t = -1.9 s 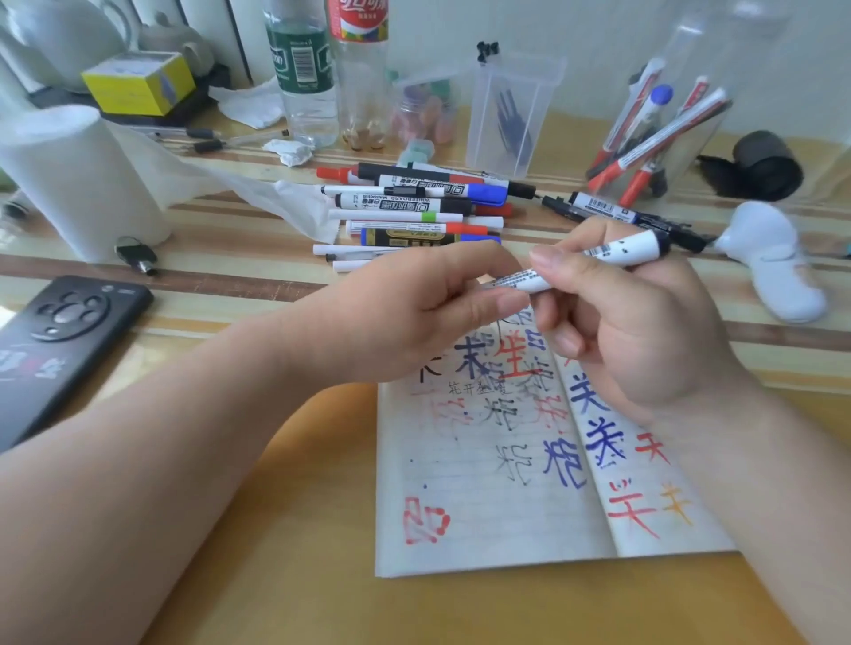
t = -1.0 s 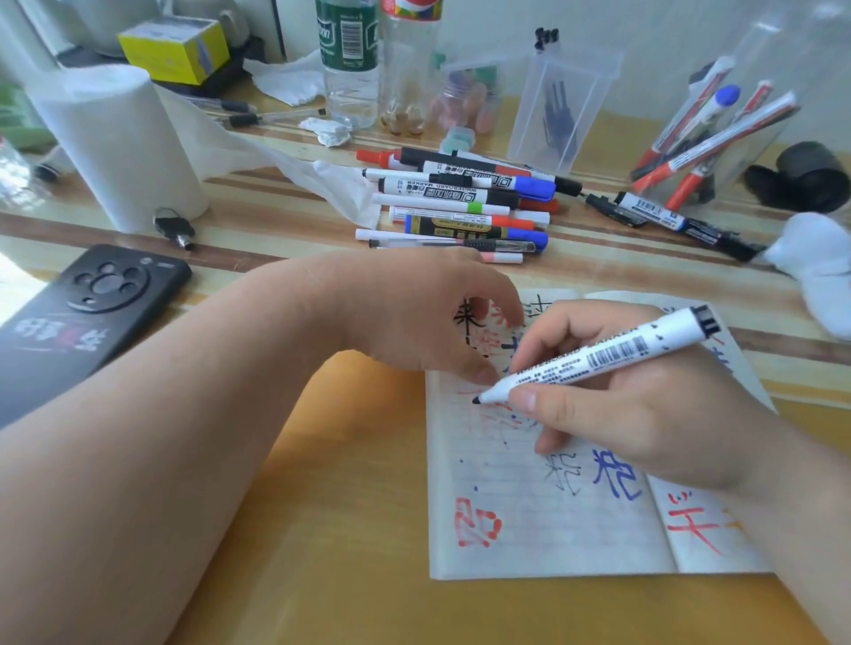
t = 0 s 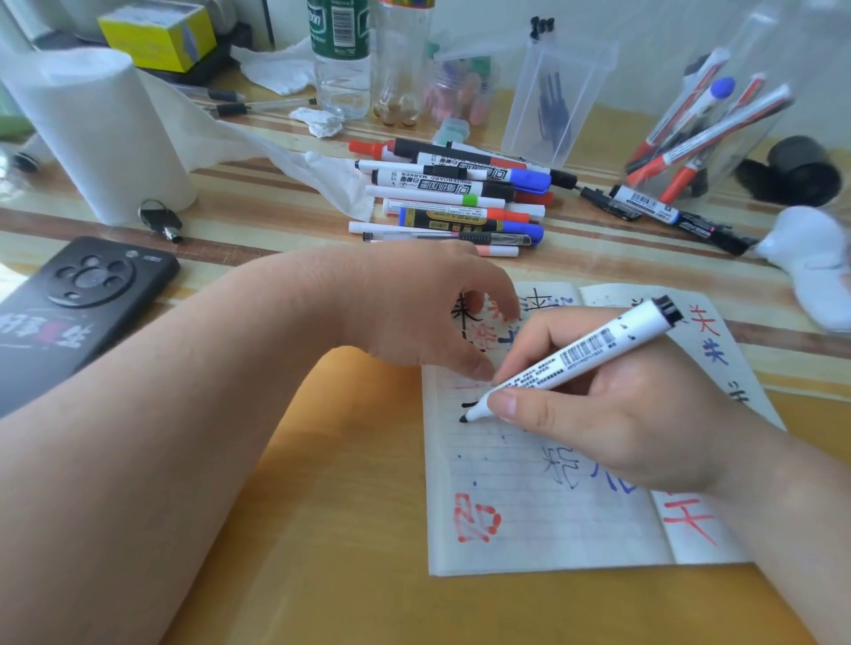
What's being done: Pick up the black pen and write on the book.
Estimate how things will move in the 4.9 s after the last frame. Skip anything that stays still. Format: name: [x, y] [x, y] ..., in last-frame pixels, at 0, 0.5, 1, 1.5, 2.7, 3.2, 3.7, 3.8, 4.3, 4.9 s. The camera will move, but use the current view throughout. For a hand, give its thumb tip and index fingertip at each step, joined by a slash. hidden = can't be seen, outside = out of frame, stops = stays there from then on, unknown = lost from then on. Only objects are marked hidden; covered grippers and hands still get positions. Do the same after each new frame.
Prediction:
white whiteboard marker with black cap: [574, 358] [593, 343] [591, 343] [587, 351] [746, 256] [702, 281] [670, 266] [672, 262] [714, 206] [690, 178]
left hand: [507, 367]/[527, 302] [506, 368]/[526, 305] [506, 364]/[528, 302] [505, 364]/[527, 300] [519, 328]/[553, 275] [560, 320]/[554, 268] [557, 309]/[541, 317] [558, 305]/[533, 314] [611, 286]/[614, 283] [577, 281]/[571, 248]
right hand: [495, 401]/[510, 402] [507, 382]/[535, 388] [510, 373]/[530, 382] [507, 388]/[526, 390] [620, 284]/[626, 274] [602, 293]/[589, 288] [621, 271]/[612, 278] [621, 259]/[610, 280] [607, 235]/[610, 250] [651, 192]/[651, 177]

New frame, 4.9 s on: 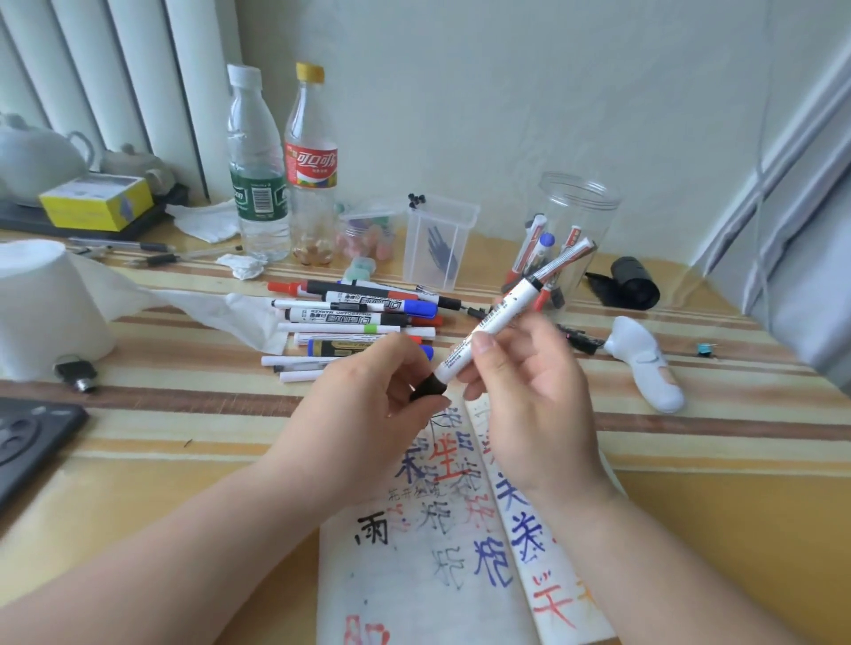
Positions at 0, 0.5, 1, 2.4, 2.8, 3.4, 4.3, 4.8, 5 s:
white whiteboard marker with black cap: [479, 338] [443, 322] [536, 176] [554, 235] stops
black gel pen with clear barrel: [308, 367] [308, 367] [308, 367] [308, 367] [311, 359] [325, 344] [554, 376] [428, 484] [420, 485]
left hand: [442, 401]/[429, 378] [434, 396]/[409, 384] [427, 381]/[418, 328] [417, 412]/[393, 430] [405, 432]/[375, 442] [392, 399]/[369, 420] [412, 399]/[386, 437] [415, 399]/[403, 436] [419, 398]/[404, 434]
right hand: [476, 336]/[475, 325] [450, 299]/[468, 243] [569, 135]/[573, 114] [369, 367]/[367, 363] [374, 376]/[375, 383] [380, 376]/[393, 367] [518, 354]/[536, 370] [433, 497]/[427, 485] [407, 500]/[418, 493]

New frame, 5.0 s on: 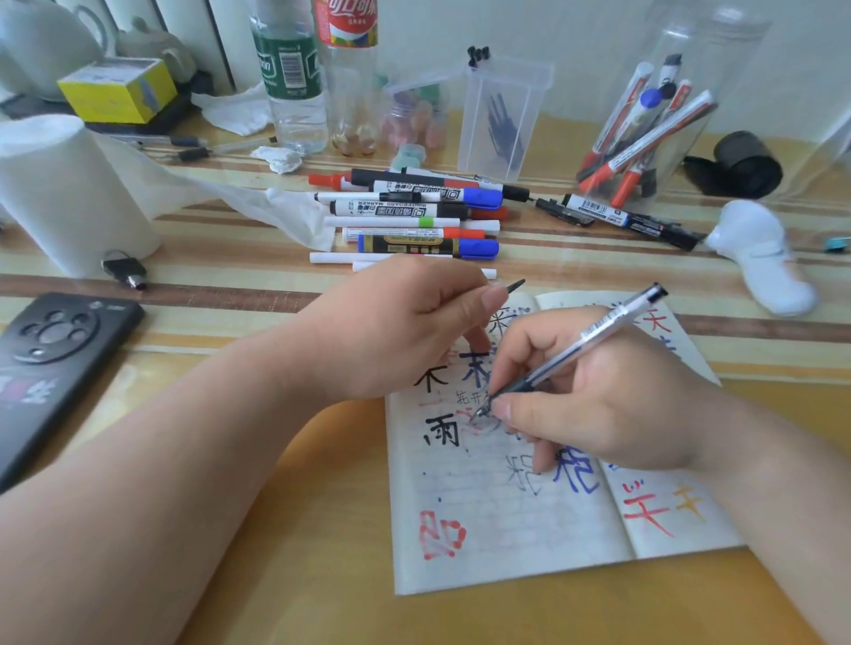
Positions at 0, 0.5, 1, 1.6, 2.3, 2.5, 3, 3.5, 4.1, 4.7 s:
black gel pen with clear barrel: [574, 351] [590, 326] [578, 339] [580, 332] [579, 333] [574, 337] [572, 331] [573, 336] [645, 272] [675, 262]
left hand: [496, 288]/[476, 331] [494, 294]/[478, 333] [500, 301]/[477, 337] [499, 303]/[481, 339] [499, 303]/[479, 339] [499, 305]/[478, 338] [502, 305]/[481, 340] [501, 304]/[483, 340] [496, 312]/[487, 339] [510, 320]/[494, 340]
right hand: [484, 399]/[498, 392] [510, 377]/[519, 375] [493, 381]/[508, 383] [503, 381]/[513, 381] [503, 384]/[510, 379] [499, 387]/[510, 384] [500, 385]/[517, 382] [504, 382]/[510, 382] [582, 309]/[582, 308] [573, 298]/[578, 294]

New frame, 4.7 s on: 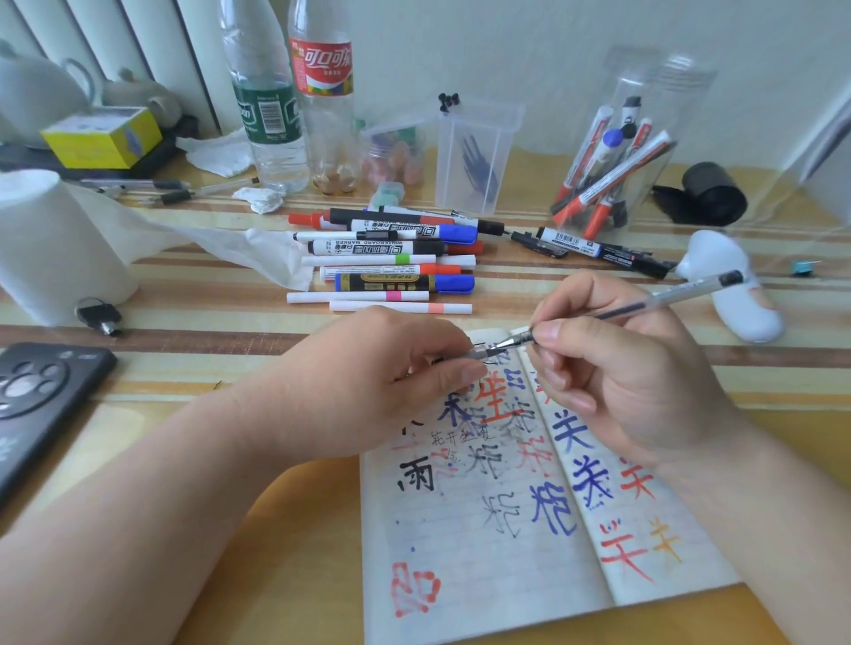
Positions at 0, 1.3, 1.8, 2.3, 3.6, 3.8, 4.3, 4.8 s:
black gel pen with clear barrel: [625, 310] [555, 281] [637, 174] outside [645, 96] [645, 96] [696, 27] [710, 1]
thin white marker with orange band: [402, 307] [402, 307] [402, 307] [402, 307] [398, 305] [402, 309] [446, 316] [446, 316]
left hand: [479, 362]/[466, 380] [480, 348]/[452, 370] [475, 287]/[498, 297] [536, 214]/[550, 237] [374, 310]/[387, 332] [382, 314]/[398, 323] [512, 194]/[529, 205] [469, 220]/[485, 232]
right hand: [540, 338]/[543, 335] [552, 275]/[558, 293] [614, 171]/[623, 193] outside [425, 305]/[406, 305] [430, 304]/[409, 301] [660, 41]/[672, 41] outside/[683, 26]

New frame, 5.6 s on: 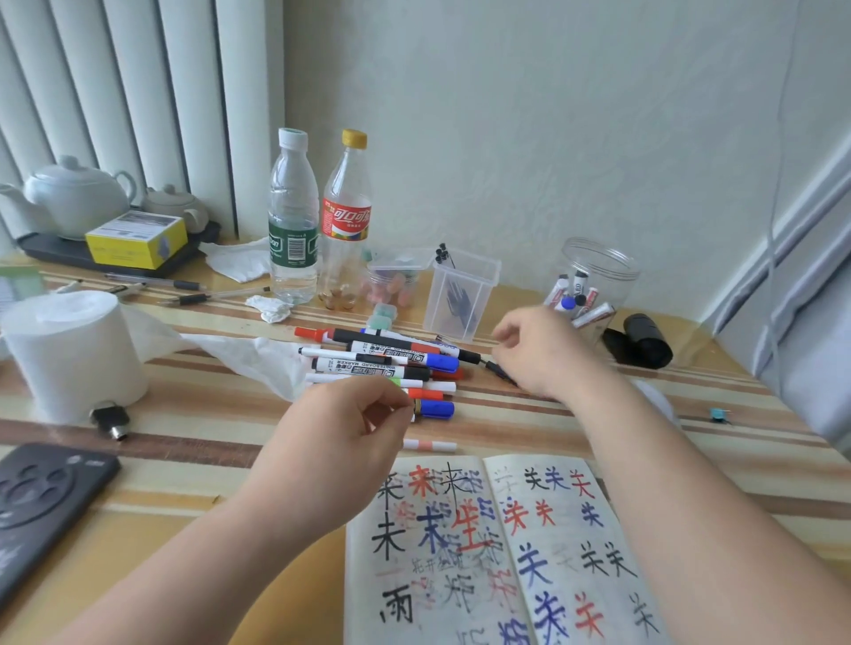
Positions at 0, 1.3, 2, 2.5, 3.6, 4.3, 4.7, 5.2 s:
black gel pen with frosted barrel: [503, 372] [518, 473] [570, 435] [535, 508] [536, 483] [535, 494] [538, 490] [539, 497]
left hand: [403, 406]/[413, 418] [466, 508]/[457, 505] [427, 465]/[397, 521] [445, 493]/[431, 519] [456, 512]/[434, 532] [466, 517]/[456, 532] [463, 512]/[455, 532] [470, 525]/[458, 538]
right hand: [500, 343]/[489, 339] [466, 495]/[472, 505] [563, 437]/[588, 456] [482, 564]/[470, 550] [477, 543]/[482, 546] [483, 561]/[487, 555] [482, 547]/[493, 550] [480, 559]/[493, 560]

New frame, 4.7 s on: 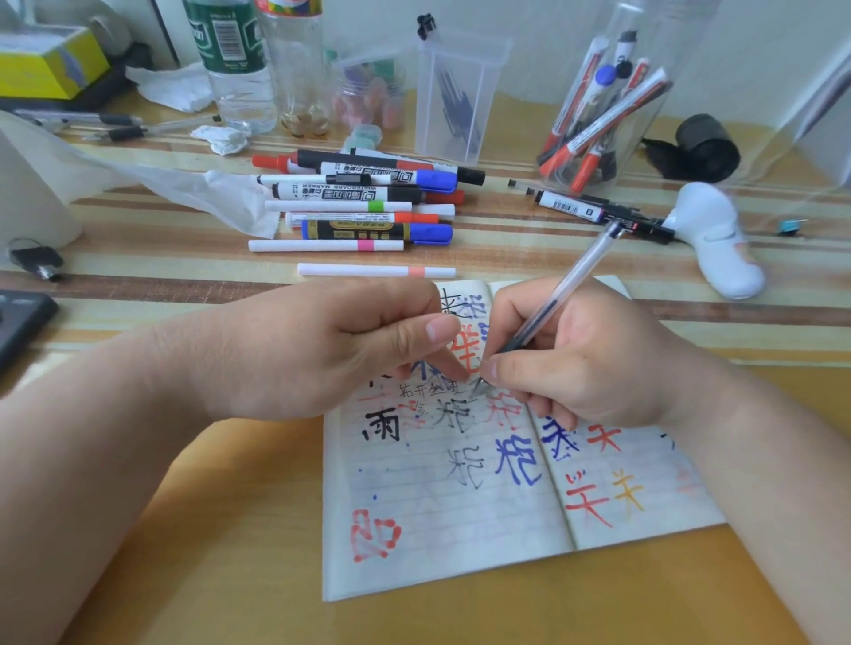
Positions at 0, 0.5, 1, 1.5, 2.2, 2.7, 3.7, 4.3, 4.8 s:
black gel pen with frosted barrel: [552, 303] [553, 310] [552, 304] [608, 266] [556, 287] [496, 249] [447, 53] stops
slim black pen: [616, 209] [616, 209] [616, 209] [616, 209] [616, 209] [616, 209] hidden [581, 198] [584, 152]
left hand: [450, 319]/[448, 351] [454, 323]/[451, 355] [461, 326]/[466, 366] [471, 349]/[427, 325] [480, 325]/[433, 328] [463, 270]/[417, 281] [424, 257]/[420, 255] [433, 274]/[427, 276] [446, 269]/[433, 269]
right hand: [481, 364]/[493, 365] [478, 376]/[492, 374] [491, 370]/[495, 370] [508, 311]/[508, 298] [481, 296]/[487, 316] [547, 205]/[522, 229] outside [631, 205]/[608, 210] [606, 173]/[617, 159]

